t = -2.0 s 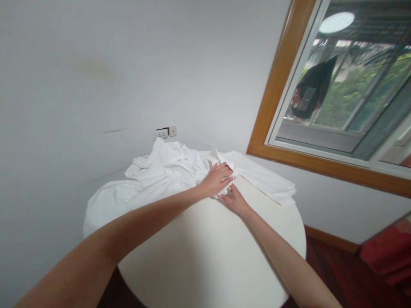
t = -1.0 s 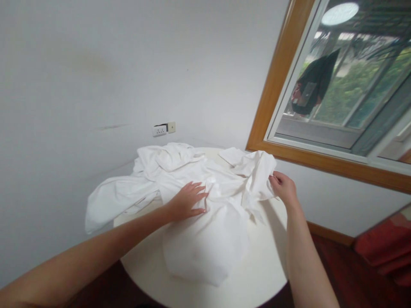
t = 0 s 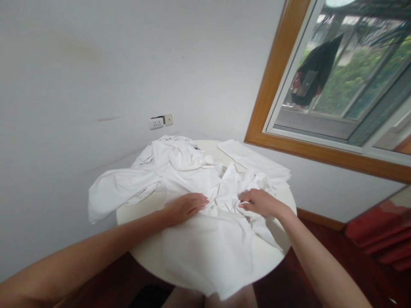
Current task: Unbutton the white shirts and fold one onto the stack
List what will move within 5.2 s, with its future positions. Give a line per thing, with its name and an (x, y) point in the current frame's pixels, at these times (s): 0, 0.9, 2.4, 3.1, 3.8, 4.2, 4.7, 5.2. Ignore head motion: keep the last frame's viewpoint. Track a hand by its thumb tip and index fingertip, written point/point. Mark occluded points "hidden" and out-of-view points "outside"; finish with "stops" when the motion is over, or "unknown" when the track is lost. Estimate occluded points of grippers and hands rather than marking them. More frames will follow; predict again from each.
white button-up shirt: (212, 218) (211, 221) (217, 226) (220, 226) (216, 220) (212, 217) (213, 222) (213, 217)
left hand: (201, 208)/(209, 206) (213, 181)/(216, 175) (211, 193)/(220, 184) (218, 188)/(222, 178) (195, 157)/(200, 153) (153, 128)/(151, 112) (200, 153)/(206, 142) (209, 163)/(208, 162)
right hand: (241, 205)/(247, 210) (235, 184)/(242, 186) (242, 176)/(242, 174) (231, 192)/(231, 182) (229, 176)/(228, 177) (227, 179)/(221, 171) (222, 179)/(220, 175) (221, 182)/(222, 174)

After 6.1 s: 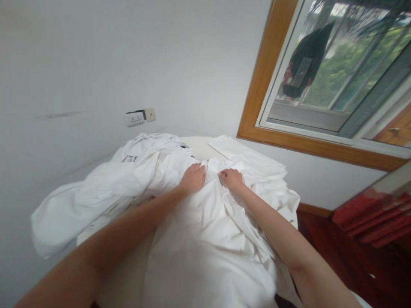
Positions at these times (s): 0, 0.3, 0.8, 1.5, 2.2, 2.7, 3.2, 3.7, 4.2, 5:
left hand: (204, 173)/(205, 167) (204, 182)/(203, 173) (205, 186)/(201, 175) (192, 160)/(192, 161) (189, 158)/(190, 158) (207, 178)/(208, 170) (203, 185)/(204, 176) (201, 179)/(201, 171) (214, 170)/(218, 168) (207, 170)/(216, 164)
right hand: (220, 174)/(221, 174) (219, 171)/(220, 170) (224, 174)/(222, 174) (209, 161)/(214, 165) (218, 159)/(219, 159) (242, 161)/(241, 162) (238, 167)/(239, 167) (239, 164)/(238, 163) (225, 171)/(220, 171) (228, 171)/(225, 169)

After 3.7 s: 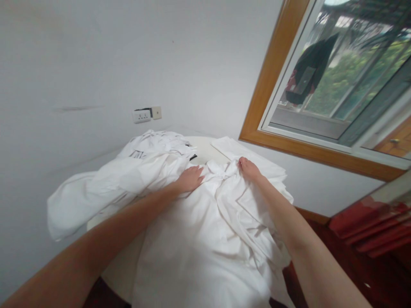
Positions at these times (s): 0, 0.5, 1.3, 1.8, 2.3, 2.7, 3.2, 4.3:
left hand: (203, 176)/(204, 169) (216, 169)/(220, 167) (209, 168)/(219, 163) (214, 171)/(220, 168) (214, 170)/(219, 166) (219, 175)/(222, 170) (220, 174)/(223, 170) (221, 179)/(222, 177)
right hand: (241, 164)/(240, 163) (227, 171)/(222, 170) (229, 170)/(227, 168) (231, 165)/(230, 165) (227, 168)/(225, 164) (224, 172)/(222, 172) (217, 214)/(211, 205) (225, 212)/(226, 212)

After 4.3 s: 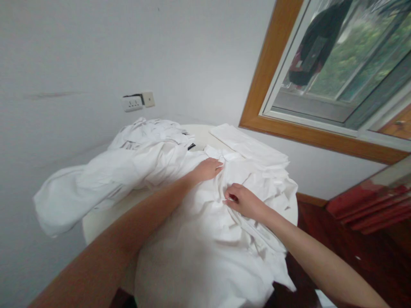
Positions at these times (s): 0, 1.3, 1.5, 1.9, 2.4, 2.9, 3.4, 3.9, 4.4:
right hand: (226, 202)/(228, 202) (219, 237)/(238, 240) (227, 229)/(236, 239) (241, 220)/(240, 224) (242, 205)/(237, 203) (228, 224)/(225, 220) (230, 211)/(230, 217) (240, 179)/(236, 182) (246, 193)/(241, 180)

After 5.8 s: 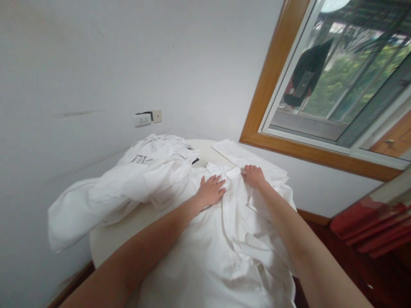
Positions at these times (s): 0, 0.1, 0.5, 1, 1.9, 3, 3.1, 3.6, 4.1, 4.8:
right hand: (244, 172)/(246, 169) (245, 174)/(245, 171) (237, 175)/(237, 171) (237, 176)/(237, 171) (243, 171)/(243, 169) unknown

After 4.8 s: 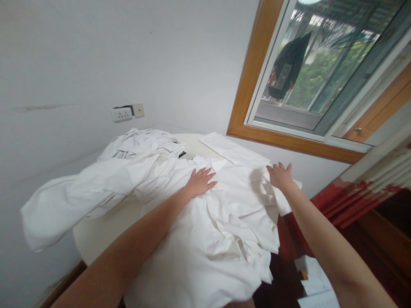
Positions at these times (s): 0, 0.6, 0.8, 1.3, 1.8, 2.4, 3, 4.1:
white button-up shirt: (202, 226) (204, 227) (202, 226) (201, 225) (202, 227) (203, 230) (201, 222) (204, 217)
left hand: (216, 183)/(216, 174) (220, 186)/(218, 176) (209, 172)/(210, 167) (197, 171)/(194, 164) (202, 181)/(204, 173) (202, 191)/(204, 181) (207, 170)/(210, 166) (214, 173)/(214, 171)
right hand: (270, 172)/(265, 168) (229, 179)/(231, 172) (228, 179)/(231, 172) (212, 179)/(215, 170) (218, 181)/(221, 171) (223, 189)/(224, 177) (215, 167)/(214, 165) (217, 169)/(218, 168)

